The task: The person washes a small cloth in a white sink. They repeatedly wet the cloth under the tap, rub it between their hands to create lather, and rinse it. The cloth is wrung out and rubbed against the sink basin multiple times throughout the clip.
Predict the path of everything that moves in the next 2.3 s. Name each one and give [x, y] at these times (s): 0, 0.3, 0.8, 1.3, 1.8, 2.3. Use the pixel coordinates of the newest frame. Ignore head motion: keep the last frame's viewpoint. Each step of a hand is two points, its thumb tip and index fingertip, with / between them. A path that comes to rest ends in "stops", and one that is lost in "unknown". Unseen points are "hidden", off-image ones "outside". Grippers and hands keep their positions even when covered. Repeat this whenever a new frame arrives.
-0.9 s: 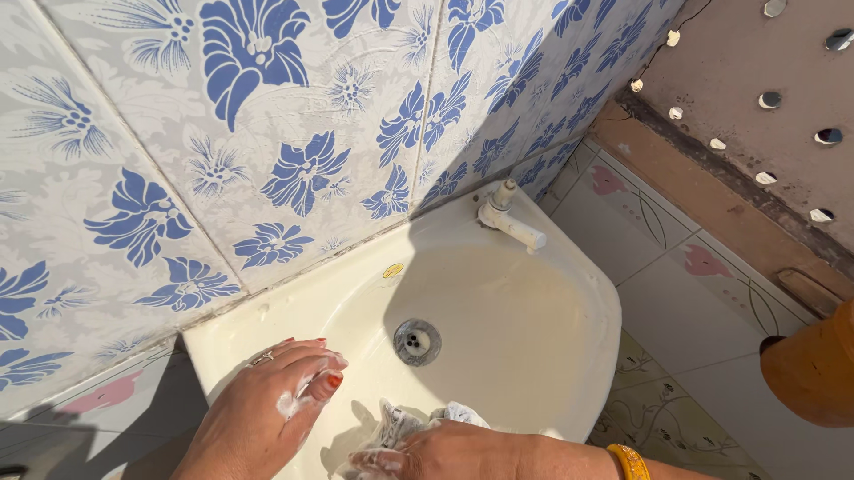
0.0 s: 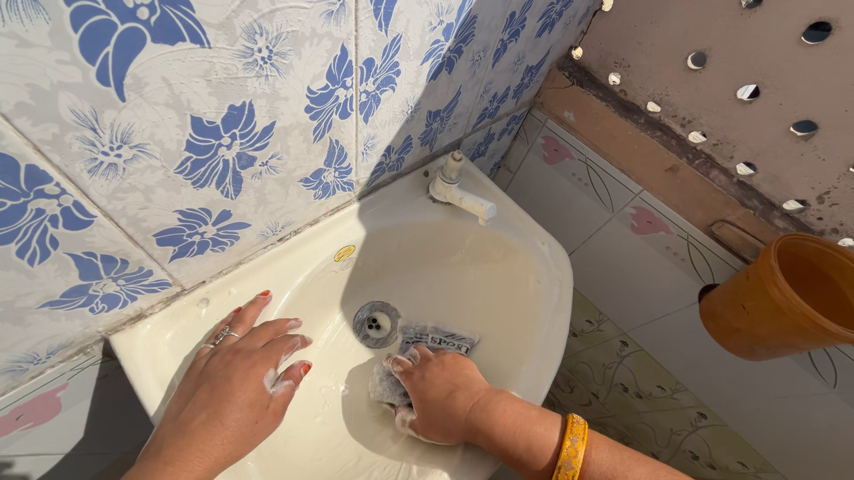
small grey printed cloth: [420, 357] [504, 316] [486, 221] [447, 384] [449, 378] [448, 406]
left hand: [311, 370]/[309, 342] [369, 373]/[363, 333] [365, 327]/[350, 254] [370, 325]/[356, 254] [375, 321]/[360, 254] [375, 318]/[362, 251]
right hand: [400, 421]/[394, 359] [496, 376]/[486, 319] [502, 266]/[483, 202] [476, 413]/[439, 366] [458, 427]/[436, 371] [474, 446]/[440, 397]

